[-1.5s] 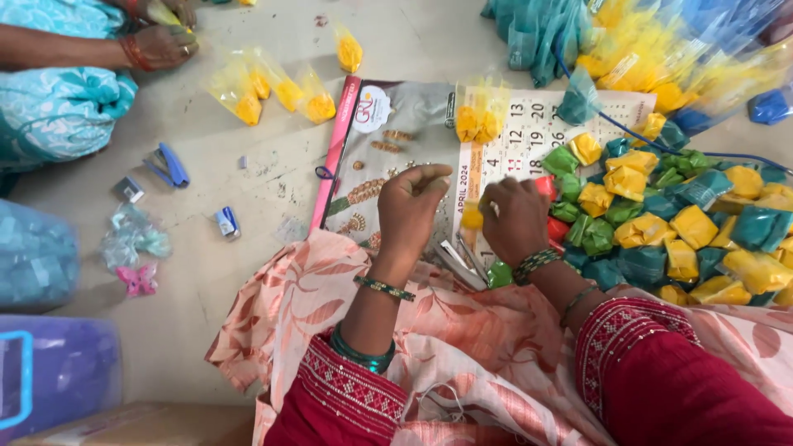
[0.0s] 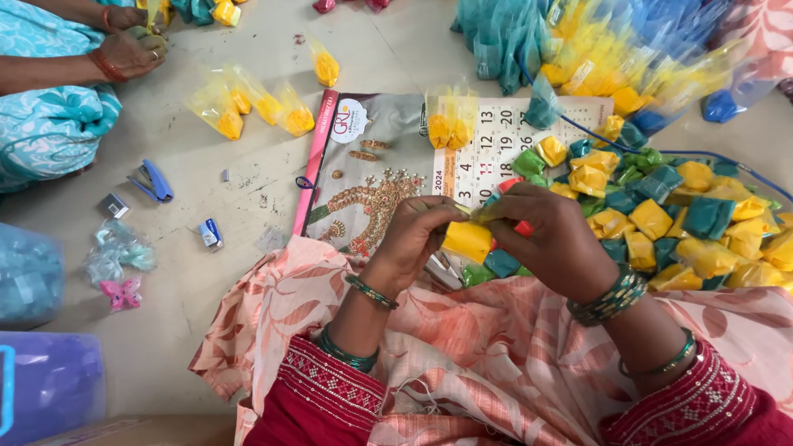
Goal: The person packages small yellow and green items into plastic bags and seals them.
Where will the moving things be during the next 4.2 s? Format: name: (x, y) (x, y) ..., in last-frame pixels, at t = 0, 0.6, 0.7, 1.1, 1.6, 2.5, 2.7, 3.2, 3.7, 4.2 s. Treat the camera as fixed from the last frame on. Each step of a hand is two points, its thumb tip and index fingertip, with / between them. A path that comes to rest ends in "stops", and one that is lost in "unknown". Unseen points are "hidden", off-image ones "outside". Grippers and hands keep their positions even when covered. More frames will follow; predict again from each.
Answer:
yellow powder packet: (467, 239) (473, 228) (474, 229) (475, 228) (469, 231) (473, 228) (474, 229) (467, 221) stops
left hand: (456, 211)/(462, 218) (469, 209)/(470, 205) (469, 211)/(469, 205) (467, 208)/(473, 203) (466, 208)/(471, 207) (457, 201)/(466, 206) (466, 211)/(468, 209) (476, 228)/(469, 205) (482, 236)/(472, 213) (482, 238)/(474, 214)
right hand: (494, 229)/(486, 216) (500, 218)/(489, 203) (496, 217)/(488, 205) (493, 213)/(491, 201) (489, 212)/(486, 200) (497, 222)/(489, 205) (498, 223)/(490, 206) (496, 222)/(490, 207) (503, 224)/(490, 210) (491, 236)/(495, 225)

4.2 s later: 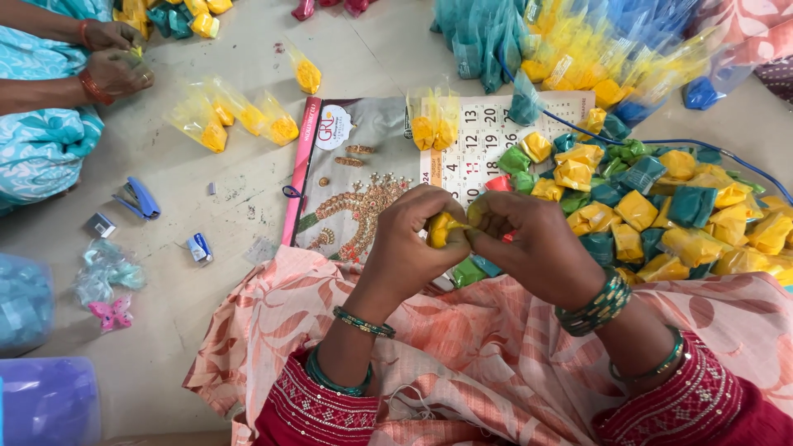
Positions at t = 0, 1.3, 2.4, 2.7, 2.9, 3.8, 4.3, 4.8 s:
yellow powder packet: (446, 229) (445, 210) (426, 207) (406, 202) (405, 201) (430, 212) (434, 217) (438, 213)
silver metal stapler: (432, 276) (432, 276) (432, 276) (432, 276) (420, 266) (472, 249) (484, 246) (488, 244)
left hand: (466, 241)/(457, 217) (456, 205)/(461, 196) (443, 197)/(446, 195) (419, 188)/(424, 182) (418, 189)/(424, 187) (451, 215)/(454, 212) (456, 247)/(460, 219) (461, 236)/(460, 222)
right hand: (475, 238)/(478, 228) (468, 223)/(461, 215) (459, 217)/(450, 217) (429, 268)/(438, 244) (413, 281)/(436, 256) (463, 274)/(452, 237) (469, 268)/(462, 235) (467, 260)/(465, 238)

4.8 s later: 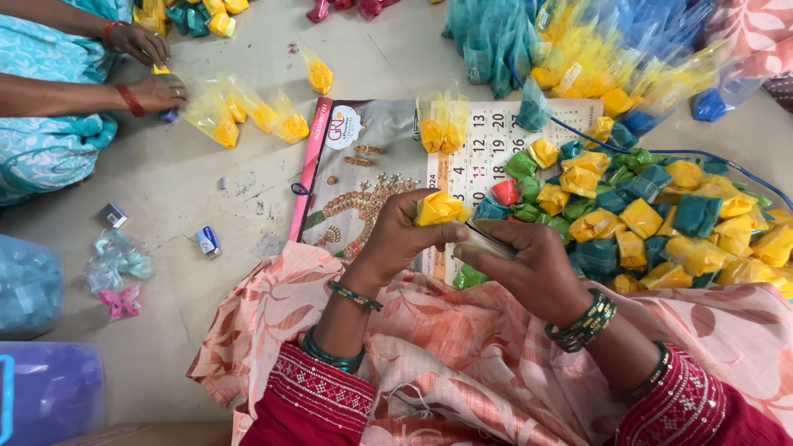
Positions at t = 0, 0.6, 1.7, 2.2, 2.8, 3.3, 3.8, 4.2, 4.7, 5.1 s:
yellow powder packet: (440, 209) (450, 208) (587, 200) hidden hidden hidden hidden hidden hidden hidden
silver metal stapler: (488, 240) (472, 243) (441, 272) stops
clear bag of teal powder: (532, 111) (532, 111) (532, 111) (532, 111) (425, 164) (437, 181) stops
left hand: (462, 232)/(462, 219) (443, 200)/(446, 207) (415, 184)/(424, 187) (415, 189)/(421, 194) (420, 196)/(420, 168) (413, 191)/(435, 190) (421, 191)/(441, 177) stops
right hand: (467, 256)/(467, 235) (457, 256)/(471, 225) (602, 197)/(612, 200) (550, 122)/(574, 108) (492, 136)/(488, 140) (504, 170)/(499, 166) (482, 178)/(500, 141) (478, 179)/(497, 150) (479, 187)/(496, 162) (483, 192)/(499, 168)

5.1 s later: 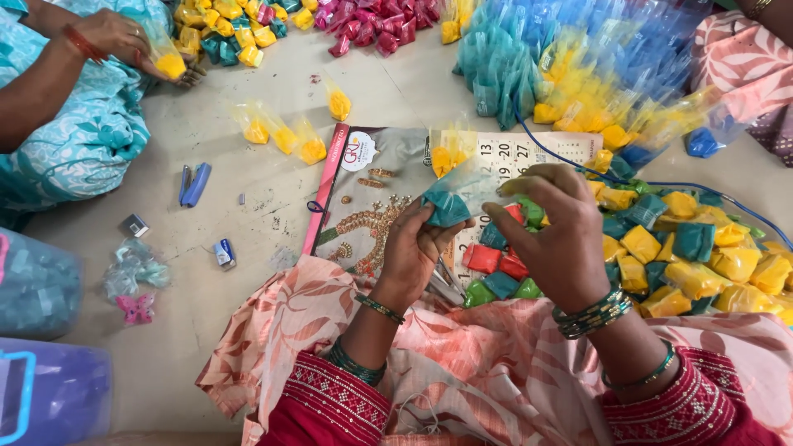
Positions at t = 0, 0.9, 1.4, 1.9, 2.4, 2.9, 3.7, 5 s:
clear bag of teal powder: (451, 202) (504, 252) (525, 223) (516, 234) (511, 233) (504, 239) (458, 233) (512, 241)
left hand: (426, 207)/(446, 196) (473, 244)/(475, 254) (493, 250)/(503, 242) (486, 254)/(486, 249) (479, 262)/(489, 239) (496, 281)/(508, 236) (473, 259)/(481, 237) (502, 266)/(495, 226)
right hand: (491, 210)/(507, 187) (500, 206)/(506, 199) (556, 159)/(569, 167) (546, 181)/(553, 178) (568, 224)/(574, 217) (563, 216)/(561, 201) (487, 273)/(488, 235) (525, 224)/(529, 210)

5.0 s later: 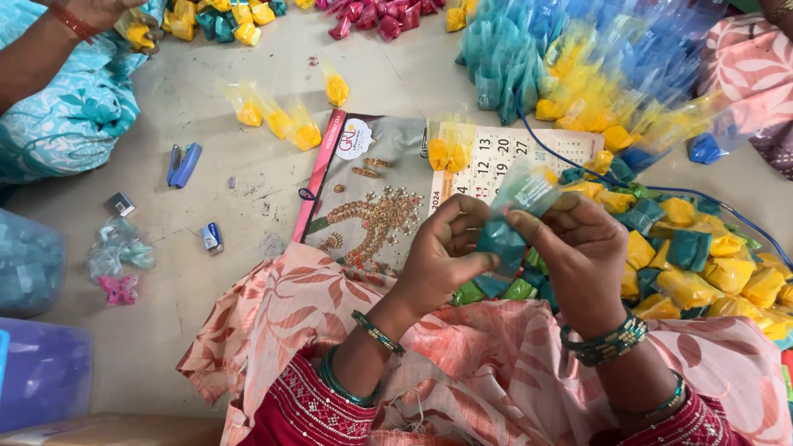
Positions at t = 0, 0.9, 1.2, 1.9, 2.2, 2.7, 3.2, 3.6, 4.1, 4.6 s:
clear bag of teal powder: (506, 235) (471, 245) (484, 238) (463, 224) (446, 217) (461, 219) (483, 236) (480, 240) (485, 246) (485, 264)
left hand: (494, 260)/(488, 220) (457, 208)/(450, 206) (473, 223)/(469, 217) (435, 200)/(439, 207) (413, 190)/(417, 197) (429, 195)/(435, 200) (460, 209)/(460, 210) (455, 206)/(456, 211) (481, 222)/(467, 222) (495, 239)/(473, 232)
right hand: (519, 219)/(524, 205) (477, 271)/(481, 230) (487, 260)/(496, 230) (461, 256)/(475, 231) (454, 266)/(465, 246) (462, 257)/(475, 226) (480, 243)/(497, 217) (493, 231)/(503, 215) (510, 217)/(516, 210) (506, 215)/(512, 210)

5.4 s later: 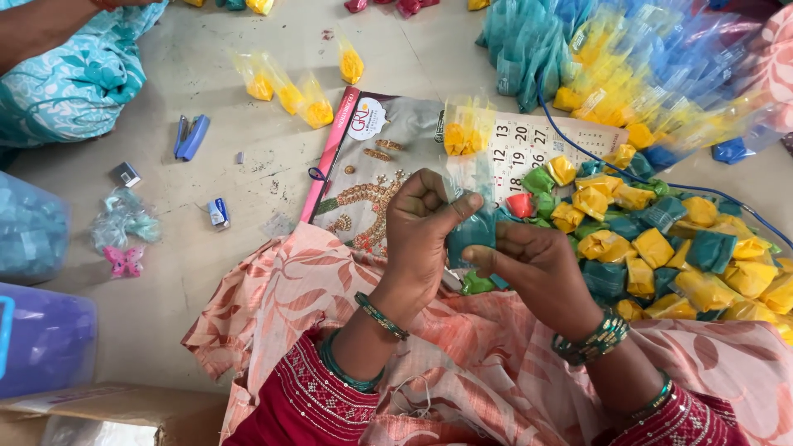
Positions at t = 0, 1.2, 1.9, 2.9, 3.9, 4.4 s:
clear bag of teal powder: (471, 232) (506, 247) (482, 244) (493, 250) (493, 246) (493, 237)
left hand: (476, 198)/(444, 205) (496, 210)/(491, 182) (469, 198)/(476, 195) (489, 208)/(493, 198) (480, 204)/(490, 195) (477, 210)/(490, 201)
right hand: (476, 255)/(469, 247) (527, 213)/(522, 208) (520, 207)/(505, 201) (513, 212)/(505, 198) (526, 208)/(510, 202) (521, 212)/(515, 192)

